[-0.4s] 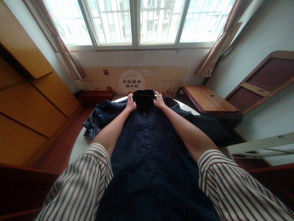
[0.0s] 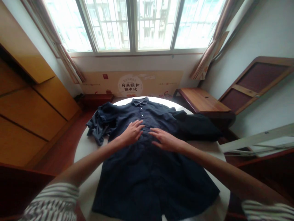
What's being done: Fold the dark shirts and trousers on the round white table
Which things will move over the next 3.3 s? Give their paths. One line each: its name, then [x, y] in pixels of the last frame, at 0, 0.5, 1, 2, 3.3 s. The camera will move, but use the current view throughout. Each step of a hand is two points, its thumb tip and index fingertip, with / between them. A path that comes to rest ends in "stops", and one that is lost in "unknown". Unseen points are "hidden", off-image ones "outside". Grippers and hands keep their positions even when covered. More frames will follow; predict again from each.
navy button-up shirt: [146, 144] [147, 149] [147, 153] [147, 150] [147, 153]
left hand: [142, 131]/[145, 127] [107, 213]/[118, 204] [99, 213]/[107, 208] [98, 200]/[103, 188] [148, 215]/[151, 210]
right hand: [153, 142]/[148, 133] [203, 206]/[190, 193] [215, 200]/[200, 191] [135, 206]/[132, 207] [182, 218]/[171, 210]

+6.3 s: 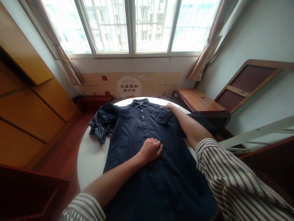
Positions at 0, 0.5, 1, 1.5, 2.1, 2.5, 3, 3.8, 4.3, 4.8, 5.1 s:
navy button-up shirt: [145, 141] [146, 142] [146, 142] [145, 141] [144, 141] [143, 141] [142, 141] [146, 147] [147, 149] [145, 152] [146, 154]
left hand: [162, 146]/[158, 149] [162, 146]/[158, 149] [153, 135]/[151, 139] [110, 113]/[103, 114] [135, 123]/[135, 118] [127, 109]/[124, 107] [117, 107]/[116, 108] [105, 215]/[109, 196] [91, 211]/[104, 204] outside/[87, 220] outside/[82, 220]
right hand: [159, 108]/[164, 107] [163, 112]/[166, 106] [156, 123]/[153, 114] [138, 162]/[135, 148] unknown

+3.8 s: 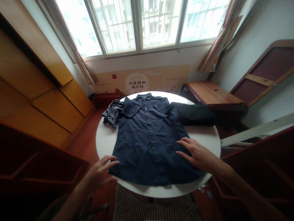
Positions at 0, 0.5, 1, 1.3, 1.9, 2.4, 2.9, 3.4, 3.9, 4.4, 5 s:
left hand: [116, 174]/[119, 162] [107, 170]/[115, 168] [97, 177]/[105, 175] [94, 178]/[101, 175] [102, 182]/[113, 175] [103, 183]/[113, 177] [101, 179]/[109, 173] [95, 182]/[105, 173] [97, 167]/[103, 168] [129, 164]/[129, 153] [146, 169]/[149, 154]
right hand: [178, 152]/[176, 144] [201, 158]/[201, 157] unknown

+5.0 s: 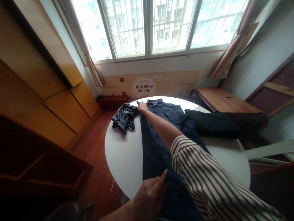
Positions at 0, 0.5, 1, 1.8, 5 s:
navy button-up shirt: [161, 144] [179, 142] [180, 143] [181, 147] [161, 142]
left hand: [164, 188]/[168, 170] [224, 212]/[229, 202] outside/[239, 218] [184, 170]/[179, 156] [150, 107]/[146, 105]
right hand: [139, 107]/[140, 105] [170, 103]/[173, 102] [174, 108]/[177, 107] [181, 113]/[183, 111] [175, 149]/[181, 153]

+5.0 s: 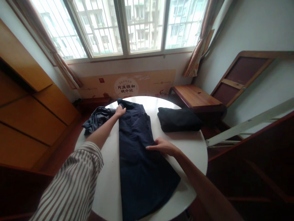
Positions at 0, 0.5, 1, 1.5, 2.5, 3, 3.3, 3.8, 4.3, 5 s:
navy button-up shirt: [137, 142] [139, 145] [138, 149] [139, 144] [142, 144] [141, 145] [140, 143] [139, 143] [139, 142] [139, 145]
left hand: [126, 108]/[122, 106] [125, 134]/[121, 124] [162, 146]/[152, 149] [159, 145]/[155, 148] [161, 147]/[158, 151] unknown
right hand: [146, 149]/[153, 151] [160, 179]/[153, 164] [152, 129]/[155, 135] [146, 116]/[147, 117] unknown

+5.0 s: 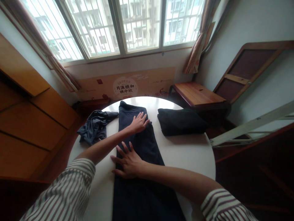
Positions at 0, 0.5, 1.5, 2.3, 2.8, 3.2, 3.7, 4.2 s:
navy button-up shirt: [137, 144] [137, 144] [137, 144] [137, 144] [140, 154] [141, 168] [140, 132] [141, 131]
left hand: [149, 120]/[146, 114] [154, 123]/[151, 118] [128, 145]/[128, 138] outside outside unknown
right hand: [113, 174]/[111, 157] [109, 206]/[115, 170] [153, 184]/[148, 159] outside/[165, 213] outside outside [139, 109]/[141, 110] [129, 118]/[130, 113]

